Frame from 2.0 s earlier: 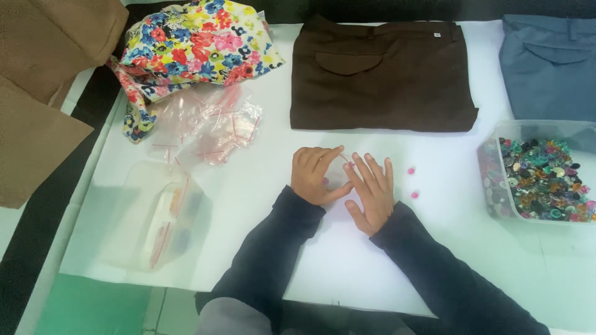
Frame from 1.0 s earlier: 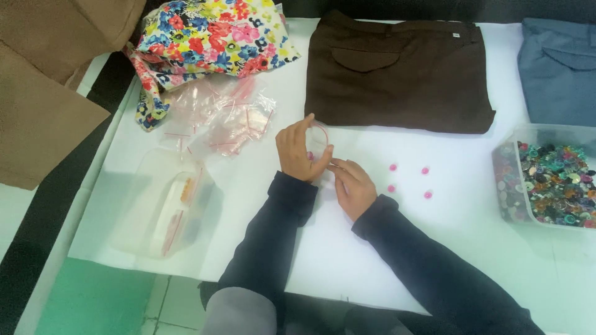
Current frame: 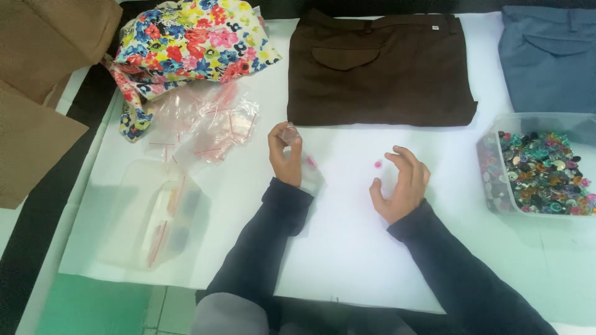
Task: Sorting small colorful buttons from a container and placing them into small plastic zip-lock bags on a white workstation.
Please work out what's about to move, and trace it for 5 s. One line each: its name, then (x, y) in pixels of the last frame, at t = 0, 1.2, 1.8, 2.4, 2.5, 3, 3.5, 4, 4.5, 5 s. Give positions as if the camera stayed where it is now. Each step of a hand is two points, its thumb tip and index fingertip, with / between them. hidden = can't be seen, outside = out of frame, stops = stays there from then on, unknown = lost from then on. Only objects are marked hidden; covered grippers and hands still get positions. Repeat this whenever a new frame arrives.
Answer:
small clear zip-lock bag: (302, 154) (348, 176) (355, 182) (325, 162) (316, 158) (355, 187) (353, 187) (341, 176) (366, 197) (365, 194)
pink button: (378, 165) (379, 165) (392, 177) hidden hidden hidden hidden hidden hidden hidden
pink button: (410, 165) (410, 165) (410, 165) (410, 165) (407, 169) (394, 186) hidden hidden hidden hidden
pink button: (413, 189) (413, 189) (413, 189) (413, 189) (413, 189) (413, 189) (413, 189) (400, 191) (385, 193) hidden
left hand: (300, 138)/(287, 126) (369, 185)/(350, 155) (371, 189)/(363, 156) (347, 163)/(321, 136) (334, 155)/(306, 133) (373, 198)/(367, 163) (372, 198)/(363, 161) (361, 183)/(343, 150) (377, 208)/(379, 178) (378, 206)/(375, 173)
right hand: (376, 178)/(384, 159) (380, 186)/(381, 162) (381, 207)/(382, 180) (406, 170)/(411, 150) (408, 165)/(414, 150) (387, 184)/(395, 187) (395, 182)/(396, 172) (401, 184)/(399, 177) (386, 192)/(392, 192) (383, 198)/(379, 187)

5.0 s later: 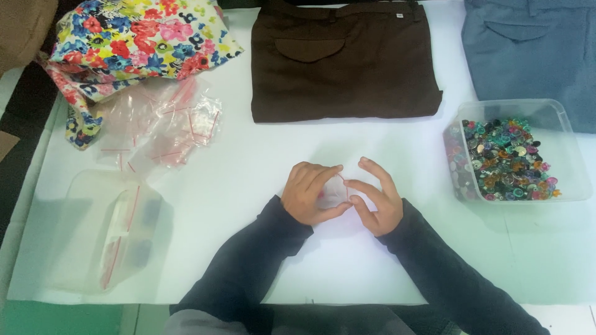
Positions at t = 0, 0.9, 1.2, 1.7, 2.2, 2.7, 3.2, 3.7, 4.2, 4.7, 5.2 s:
small clear zip-lock bag: (334, 191) (346, 162) (352, 161) (354, 170) (358, 174) (360, 175) (353, 188) (360, 171) (350, 174) (348, 174) (351, 170)
left hand: (349, 201)/(343, 168) (331, 178)/(331, 170) (344, 193)/(339, 171) (346, 193)/(344, 177) (345, 191)/(344, 182) (343, 188)/(340, 181) (340, 195)/(340, 188) (348, 196)/(347, 187) (343, 194)/(342, 188) (344, 196)/(339, 193) (348, 195)/(342, 190)
right hand: (353, 194)/(347, 183) (348, 183)/(349, 168) (350, 177)/(351, 177) (353, 178)/(350, 173) (352, 181)/(350, 179) (356, 181)/(355, 179) (349, 188)/(350, 184) (361, 180)/(360, 179) (355, 184)/(356, 179) (346, 194)/(350, 183) (349, 189)/(350, 181)

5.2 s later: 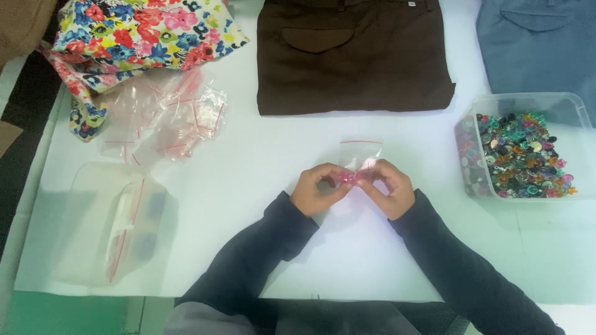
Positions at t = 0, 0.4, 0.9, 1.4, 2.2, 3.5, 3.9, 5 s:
left hand: (354, 186)/(348, 181) (350, 180)/(350, 174) (351, 180)/(352, 176) (350, 174)/(352, 167) (354, 185)/(351, 165) (359, 199)/(355, 171) (354, 191)/(353, 172) (353, 184)/(352, 171)
right hand: (355, 180)/(356, 173) (358, 181)/(359, 170) (359, 175)/(359, 171) (365, 172)/(362, 170) (362, 174)/(361, 167) (359, 177)/(361, 173) (358, 179)/(359, 173) (355, 181)/(355, 173)

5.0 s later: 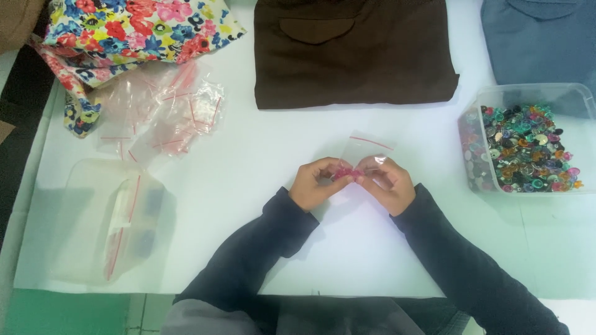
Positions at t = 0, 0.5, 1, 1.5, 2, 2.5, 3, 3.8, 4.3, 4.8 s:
small clear zip-lock bag: (362, 158) (364, 163) (361, 166) (355, 163) (346, 159) (347, 156) (357, 150) (355, 151) (361, 147) (358, 147)
left hand: (353, 179)/(352, 166) (353, 182)/(353, 169) (355, 184)/(351, 174) (349, 184)/(348, 175) (347, 181)/(346, 174) (351, 179)/(351, 171) (351, 174)/(349, 161) (344, 166)/(346, 164) (347, 171)/(345, 158) (346, 172)/(344, 163)
right hand: (355, 176)/(355, 168) (355, 174)/(355, 173) (357, 175)/(356, 173) (356, 178)/(361, 169) (350, 185)/(351, 174) (352, 182)/(354, 171) (359, 176)/(361, 166) (366, 169)/(362, 162) (370, 164)/(366, 162) (370, 165)/(366, 160)

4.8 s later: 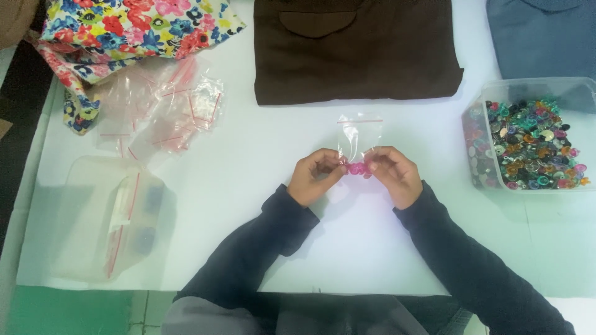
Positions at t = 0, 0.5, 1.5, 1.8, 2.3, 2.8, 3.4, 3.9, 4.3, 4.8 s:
small clear zip-lock bag: (359, 144) (345, 168) (355, 176) (354, 176) (355, 185) (353, 190) (349, 195) (347, 194) (339, 196) (216, 191)
left hand: (346, 170)/(345, 160) (335, 160)/(336, 161) (339, 159)/(338, 163) (339, 160)/(337, 163) (348, 169)/(347, 167) (350, 175)/(350, 171) (352, 175)/(352, 174) (346, 177)/(344, 174) (336, 181)/(334, 177) (199, 201)/(192, 199)
right hand: (370, 162)/(366, 157) (357, 173)/(356, 162) (378, 158)/(375, 162) (372, 160)/(372, 156) (363, 166)/(364, 166) (360, 171)/(358, 171) (357, 176)/(356, 173) (364, 172)/(363, 171) (357, 173)/(357, 172) (231, 166)/(231, 166)

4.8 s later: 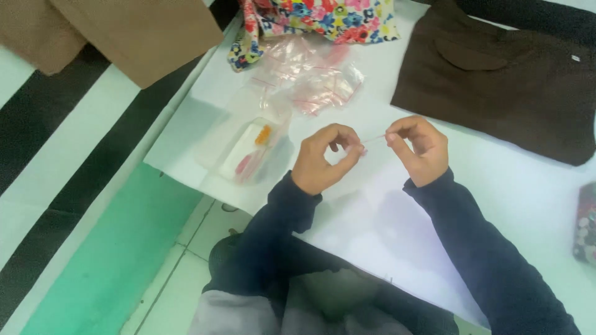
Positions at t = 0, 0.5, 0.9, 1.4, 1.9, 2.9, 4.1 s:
small clear zip-lock bag: (372, 147) (235, 106) (258, 124) (261, 124) (266, 126) (268, 129) (271, 127)
left hand: (363, 147)/(358, 144) (216, 107)/(214, 108) (248, 133)/(247, 126) (262, 128)/(263, 123) (260, 132)/(261, 127) (268, 138)/(275, 122) (268, 138)/(270, 122)
right hand: (389, 134)/(389, 134) (250, 82)/(249, 84) (267, 104)/(263, 102) (284, 120)/(265, 110) (289, 128)/(273, 121) (286, 119)/(263, 114) (299, 115)/(293, 115)

